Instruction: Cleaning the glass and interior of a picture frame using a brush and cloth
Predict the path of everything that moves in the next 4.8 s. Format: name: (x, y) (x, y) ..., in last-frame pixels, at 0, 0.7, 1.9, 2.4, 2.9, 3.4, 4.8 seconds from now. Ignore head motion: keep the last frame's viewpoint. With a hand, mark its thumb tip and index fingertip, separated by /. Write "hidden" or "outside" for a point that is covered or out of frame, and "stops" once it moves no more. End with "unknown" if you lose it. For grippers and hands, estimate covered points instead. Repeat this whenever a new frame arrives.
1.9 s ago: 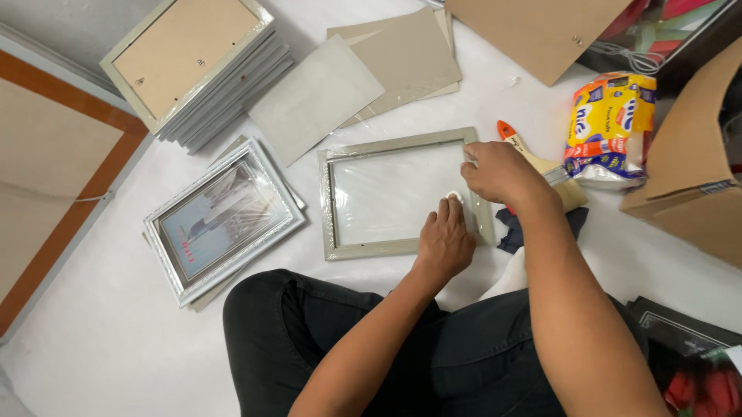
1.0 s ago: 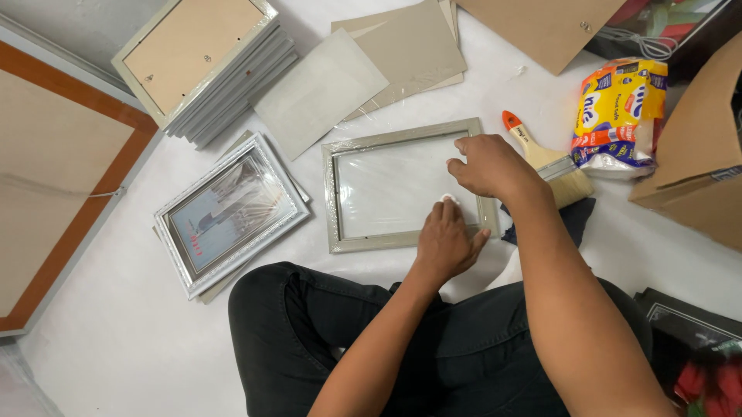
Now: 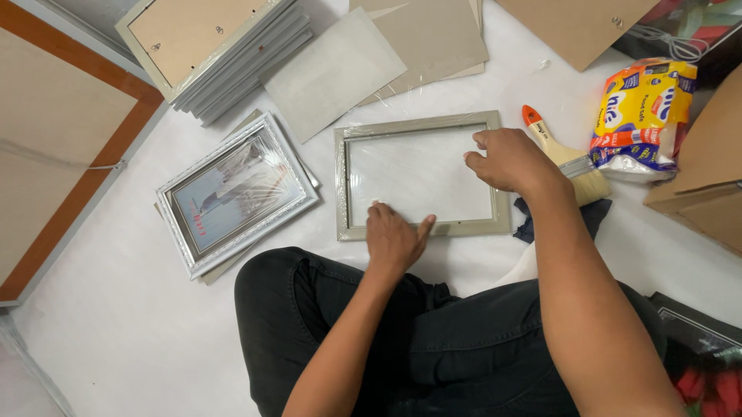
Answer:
small white tissue wad: (376, 204) (453, 203) (439, 199) (447, 197) (388, 208) (435, 210) (388, 211)
left hand: (434, 218)/(384, 209) (499, 235)/(454, 209) (494, 232)/(444, 207) (503, 232)/(451, 204) (445, 233)/(392, 214) (483, 246)/(443, 221) (430, 236)/(389, 216)

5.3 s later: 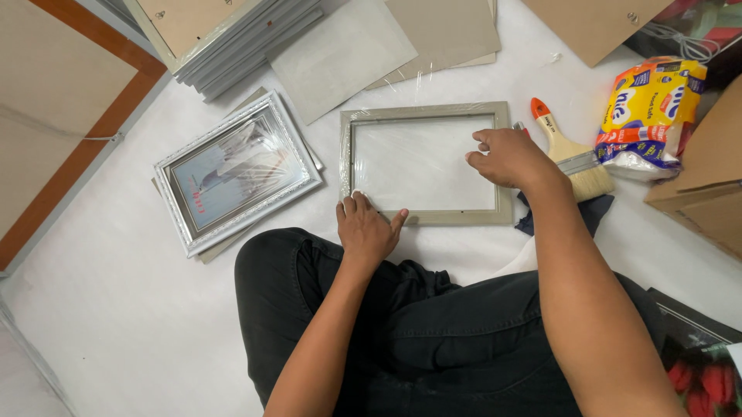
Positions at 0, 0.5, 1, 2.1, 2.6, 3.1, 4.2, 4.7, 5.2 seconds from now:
small white tissue wad: (356, 193) (358, 162) (358, 129) (455, 122) (487, 136) (490, 173) (425, 181) (355, 188) (444, 179)
left hand: (408, 211)/(362, 200) (408, 182)/(363, 167) (409, 152)/(364, 138) (501, 162)/(459, 132) (510, 178)/(487, 146) (518, 216)/(491, 183) (466, 229)/(430, 190) (411, 216)/(366, 199) (501, 218)/(454, 188)
right hand: (479, 158)/(480, 138) (473, 159)/(473, 152) (479, 144)/(482, 129) (516, 98)/(512, 85) (519, 93)/(515, 84) (517, 98)/(515, 87) (506, 126)/(500, 112) (500, 133)/(498, 119) (501, 129)/(492, 119)

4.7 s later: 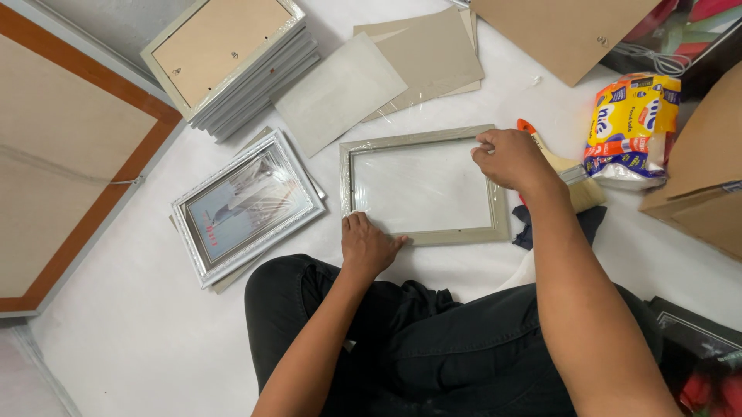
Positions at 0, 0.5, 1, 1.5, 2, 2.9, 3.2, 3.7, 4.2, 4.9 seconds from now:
small white tissue wad: (354, 213) (436, 201) (437, 194) (353, 191) (428, 189) (361, 179) (358, 179) (460, 163) (404, 161) (400, 160)
left hand: (407, 238)/(365, 223) (493, 236)/(447, 209) (489, 227)/(443, 204) (396, 201)/(359, 199) (486, 217)/(437, 198) (395, 199)/(362, 184) (413, 199)/(367, 184) (516, 205)/(477, 166) (437, 188)/(406, 168) (455, 194)/(407, 170)
right hand: (482, 157)/(481, 144) (482, 152)/(475, 144) (471, 169)/(464, 167) (467, 175)/(463, 167) (476, 161)/(467, 149) (473, 168)/(466, 157) (472, 163)/(465, 152) (474, 151)/(466, 143) (473, 156)/(469, 147) (470, 154)/(464, 141)

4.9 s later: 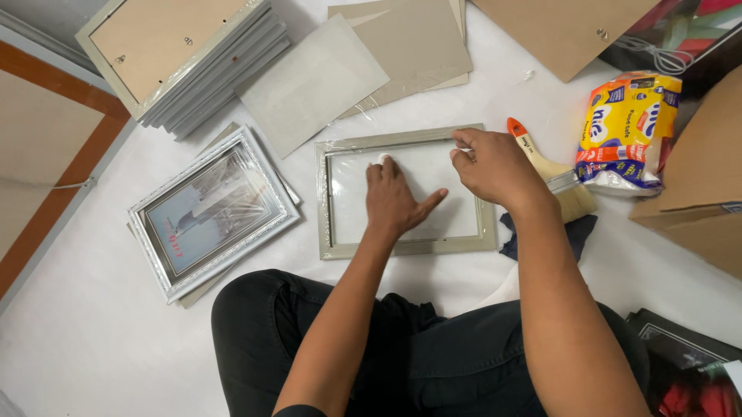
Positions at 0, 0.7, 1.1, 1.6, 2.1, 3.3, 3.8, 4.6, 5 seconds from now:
small white tissue wad: (384, 158) (413, 151) (325, 158) (358, 155) (428, 145) (451, 215) (400, 219) (329, 162) hidden
left hand: (445, 195)/(391, 166) (454, 192)/(417, 158) (375, 180)/(331, 164) (414, 184)/(363, 164) (471, 188)/(434, 153) (463, 257)/(452, 224) (422, 259)/(401, 225) (366, 186)/(336, 169) (346, 197)/(339, 178)
right hand: (463, 158)/(455, 140) (459, 156)/(455, 138) (456, 159)/(457, 139) (460, 156)/(460, 138) (457, 151)/(459, 134) (470, 163)/(468, 143) (469, 171)/(465, 149) (450, 174)/(448, 157) (447, 176)/(444, 159)

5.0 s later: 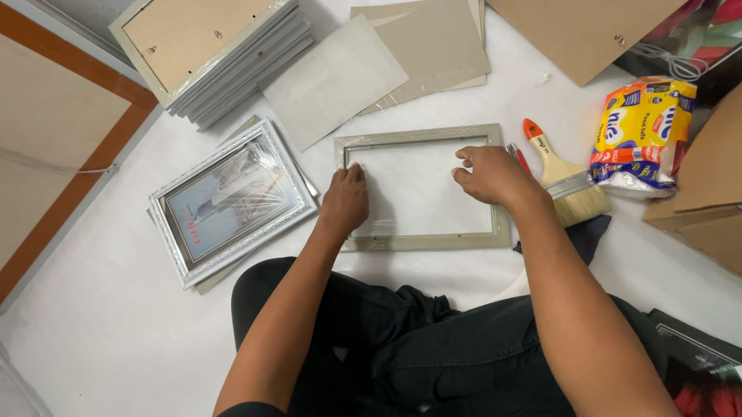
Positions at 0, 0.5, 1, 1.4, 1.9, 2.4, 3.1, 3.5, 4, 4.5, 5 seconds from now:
left hand: (364, 193)/(358, 176) (359, 229)/(361, 229) (365, 183)/(365, 184) (364, 163)/(363, 164) (378, 214)/(380, 217) (386, 182)/(387, 184) (392, 184)/(391, 184) (405, 236)/(406, 234) (411, 171)/(411, 170) (415, 183)/(416, 183) (429, 238)/(430, 237)
right hand: (464, 173)/(462, 159) (466, 181)/(467, 164) (455, 177)/(456, 163) (450, 176)/(449, 162) (455, 185)/(455, 170) (452, 183)/(453, 168) (450, 177)/(451, 163) (457, 186)/(457, 170) (453, 178)/(455, 164) (458, 173)/(458, 157) (482, 176)/(479, 159)

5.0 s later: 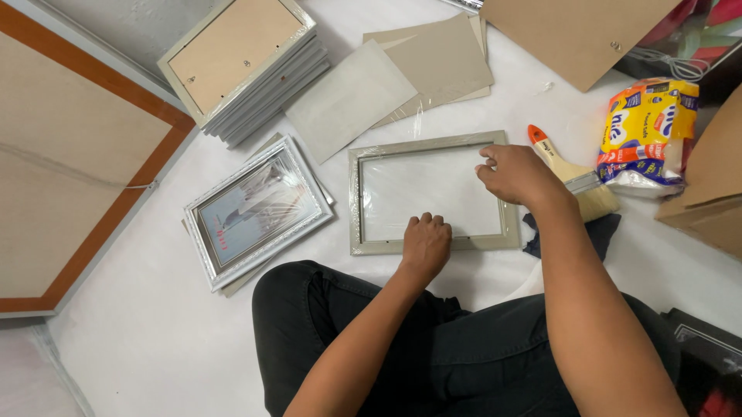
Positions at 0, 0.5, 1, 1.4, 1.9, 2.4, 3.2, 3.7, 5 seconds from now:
left hand: (441, 238)/(442, 237) (428, 160)/(431, 161) (443, 191)/(444, 192) (459, 230)/(459, 231) (463, 166)/(457, 166) (465, 188)/(465, 188) (471, 184)/(471, 183) (473, 171)/(473, 168) (451, 158)/(451, 160)
right hand: (488, 171)/(486, 156) (497, 145)/(495, 130) (494, 154)/(494, 165) (490, 175)/(486, 173) (488, 151)/(479, 145) (487, 149)/(483, 139) (493, 158)/(490, 145) (491, 145)/(487, 135) (467, 194)/(470, 190)

